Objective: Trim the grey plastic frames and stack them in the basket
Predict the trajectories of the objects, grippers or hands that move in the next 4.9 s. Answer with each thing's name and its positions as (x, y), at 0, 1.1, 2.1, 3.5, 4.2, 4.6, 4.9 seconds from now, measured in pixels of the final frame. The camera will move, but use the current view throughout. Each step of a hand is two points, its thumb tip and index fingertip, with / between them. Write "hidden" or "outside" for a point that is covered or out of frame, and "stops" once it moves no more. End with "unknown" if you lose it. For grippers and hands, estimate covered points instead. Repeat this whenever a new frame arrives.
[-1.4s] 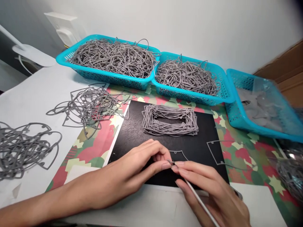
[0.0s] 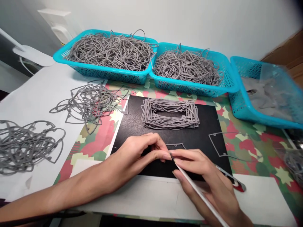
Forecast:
white-handled trimming knife: (199, 192) (205, 196) (208, 193) (196, 177) (209, 127) (224, 129) (232, 192)
grey plastic frame: (174, 151) (180, 153) (176, 152) (166, 168) (165, 128) (171, 114) hidden
left hand: (166, 152)/(165, 160) (170, 152)/(169, 154) (172, 157)/(170, 160) (144, 169)/(135, 163) (148, 112)/(142, 121) (145, 100)/(138, 106) (180, 138)/(173, 143)
right hand: (176, 174)/(173, 168) (191, 172)/(189, 171) (187, 166)/(184, 160) (192, 151)/(190, 153) (205, 108)/(200, 109) (221, 119)/(220, 124) (229, 177)/(227, 175)

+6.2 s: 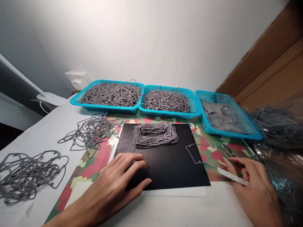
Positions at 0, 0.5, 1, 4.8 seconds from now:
white-handled trimming knife: (233, 177) (220, 182) (204, 177) (185, 154)
grey plastic frame: (204, 155) (204, 155) (201, 154) (168, 168)
right hand: (225, 165)/(229, 160) (213, 171)/(213, 162) (200, 164)/(199, 162) (183, 150)/(189, 154)

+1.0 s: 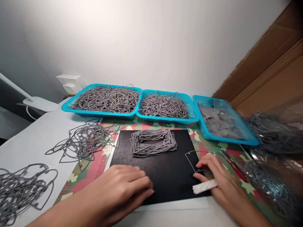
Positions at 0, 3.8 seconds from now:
white-handled trimming knife: (205, 186) (185, 161)
grey plastic frame: (201, 162) (168, 178)
right hand: (200, 171)/(199, 169) (183, 157)/(189, 161)

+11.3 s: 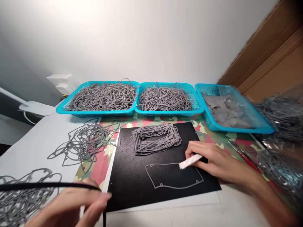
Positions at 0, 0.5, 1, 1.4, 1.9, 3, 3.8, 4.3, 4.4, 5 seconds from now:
white-handled trimming knife: (190, 161) (194, 160) (250, 204) (199, 174) (187, 192) (169, 120) (169, 117) (172, 119) (172, 119) (172, 116)
grey plastic frame: (174, 175) (170, 174) (168, 172) (162, 198) (164, 194) (153, 134) (154, 138) hidden hidden hidden
right hand: (186, 157)/(192, 163) (187, 155)/(182, 155) (220, 192)/(205, 187) (194, 170)/(187, 167) (189, 187)/(193, 192) (164, 126)/(169, 128) (165, 121)/(170, 122) (167, 121)/(170, 124) (167, 122)/(171, 125) (167, 120)/(176, 124)

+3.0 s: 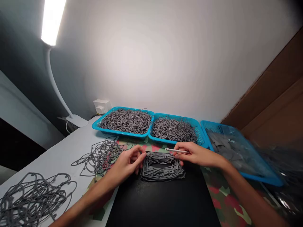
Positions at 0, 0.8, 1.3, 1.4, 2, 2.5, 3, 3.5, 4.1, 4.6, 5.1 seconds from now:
white-handled trimming knife: (177, 151) (177, 148) (179, 150) (180, 150) (179, 147) (179, 146) (177, 150) (179, 149) (115, 147) (126, 128) (153, 161)
grey plastic frame: hidden hidden hidden hidden hidden hidden (103, 150) (90, 129) (100, 139) (107, 123) (124, 126)
left hand: (148, 153)/(145, 157) (128, 147)/(118, 150) (129, 151)/(123, 154) (129, 152)/(123, 154) (128, 151)/(125, 154) (123, 144)/(117, 147) (115, 136)/(110, 142) (89, 100)/(88, 105) (100, 123)/(102, 133) (108, 148)/(118, 155) (99, 138)/(108, 145)
right hand: (172, 155)/(176, 158) (174, 150)/(177, 153) (175, 152)/(177, 155) (175, 152)/(178, 155) (176, 150)/(182, 155) (176, 149)/(182, 155) (174, 155)/(182, 160) (175, 152)/(183, 160) (91, 151)/(105, 143) (102, 114)/(105, 127) (123, 107)/(126, 126)

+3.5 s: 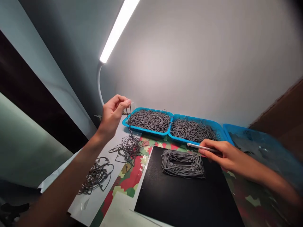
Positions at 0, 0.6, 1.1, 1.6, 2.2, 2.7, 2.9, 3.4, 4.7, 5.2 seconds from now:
white-handled trimming knife: (201, 148) (148, 138) (159, 123) (188, 147) (271, 150) hidden hidden (241, 207) outside outside
grey plastic frame: (129, 123) (138, 131) (144, 118) (161, 120) (196, 117) (203, 121) (214, 170) (198, 185) (264, 181) (219, 213)
grey plastic frame: hidden hidden hidden hidden (176, 168) (158, 186) (190, 211) (190, 221) (161, 190) (137, 145)
left hand: (130, 101)/(128, 105) (140, 118)/(139, 126) (139, 139)/(145, 146) (133, 131)/(137, 137) (141, 130)/(137, 132) (176, 203)/(174, 177) (174, 196)/(175, 190) (172, 190)/(177, 185) (157, 182)/(159, 186) (139, 137)/(136, 137)
right hand: (198, 149)/(205, 159) (134, 138)/(139, 135) (142, 111)/(142, 122) (164, 105)/(161, 121) (191, 91)/(184, 116) (208, 87)/(196, 123) (218, 140)/(217, 173) (203, 179)/(205, 198) (256, 169)/(257, 191) (208, 196)/(215, 210)

